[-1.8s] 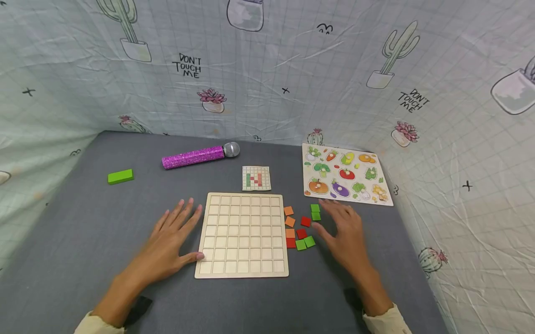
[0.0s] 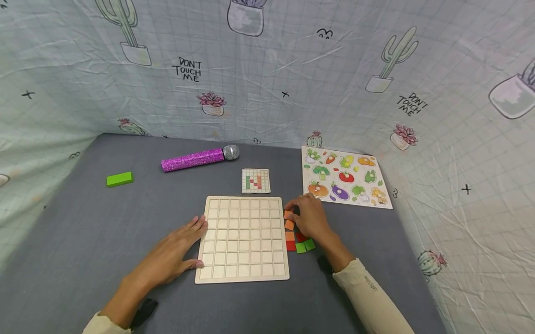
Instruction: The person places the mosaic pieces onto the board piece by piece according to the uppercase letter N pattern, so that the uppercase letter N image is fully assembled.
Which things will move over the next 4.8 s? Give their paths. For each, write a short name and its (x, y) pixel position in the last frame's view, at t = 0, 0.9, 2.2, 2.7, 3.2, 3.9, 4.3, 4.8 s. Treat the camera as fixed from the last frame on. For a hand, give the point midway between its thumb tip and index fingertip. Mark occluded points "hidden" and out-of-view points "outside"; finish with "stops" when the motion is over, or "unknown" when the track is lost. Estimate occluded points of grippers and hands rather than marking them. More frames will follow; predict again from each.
orange square tile: (288, 214) (268, 220) (254, 223) stops
orange square tile: (289, 225) hidden hidden hidden (288, 225) (289, 223) (282, 225) (264, 232)
right hand: (284, 213) (269, 220) (256, 223) (273, 219) (285, 223) (286, 223) (280, 224) (265, 232)

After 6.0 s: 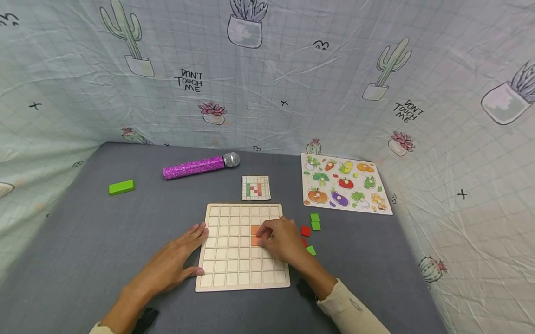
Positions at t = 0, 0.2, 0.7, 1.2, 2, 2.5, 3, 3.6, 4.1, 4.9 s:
orange square tile: (289, 242) (289, 242) (289, 242) (290, 242) (290, 241) (275, 245) (259, 250) stops
right hand: (256, 241) (261, 238) (281, 240) (289, 243) (287, 242) (276, 246) (261, 250) (257, 250) (258, 252) (276, 246)

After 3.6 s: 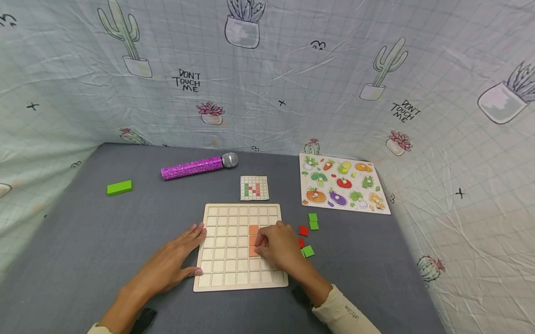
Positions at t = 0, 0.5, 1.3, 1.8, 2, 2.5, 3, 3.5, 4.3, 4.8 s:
red square tile: hidden hidden hidden (289, 253) (290, 253) (286, 248) (268, 256) (257, 260) (254, 264) (254, 264)
right hand: (255, 250) (256, 252) (274, 246) (285, 254) (285, 255) (284, 251) (270, 256) (257, 259) (259, 262) (283, 245)

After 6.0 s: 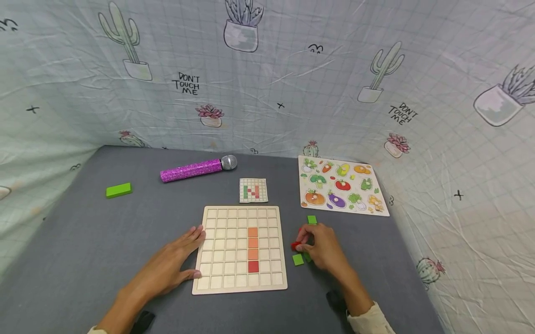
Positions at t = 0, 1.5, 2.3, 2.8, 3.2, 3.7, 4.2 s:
red square tile: (296, 245) (244, 254) stops
right hand: (295, 247) (246, 254) (246, 254) (271, 242) (292, 236) (301, 235) (295, 237)

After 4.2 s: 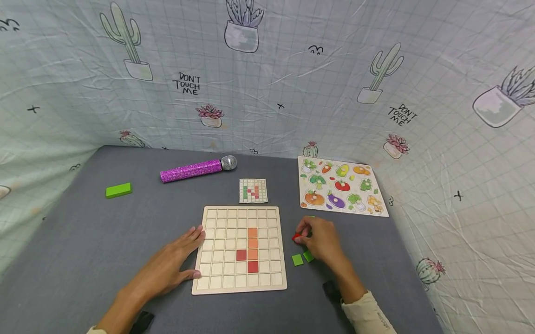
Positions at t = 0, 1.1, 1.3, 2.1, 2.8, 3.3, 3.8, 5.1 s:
red square tile: (298, 237) (254, 242) (248, 242) (230, 244) stops
right hand: (295, 237) (256, 240) (249, 241) (231, 243) (231, 244) (236, 240) (263, 234) (295, 261)

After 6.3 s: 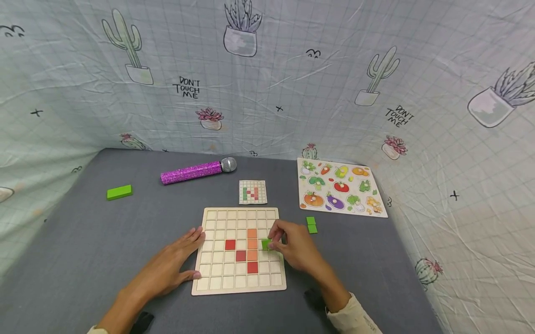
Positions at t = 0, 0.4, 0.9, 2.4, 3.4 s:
green square tile: (267, 244) (248, 239) (236, 235) (220, 235) (219, 234)
right hand: (267, 244) (250, 241) (237, 236) (223, 233) (264, 227)

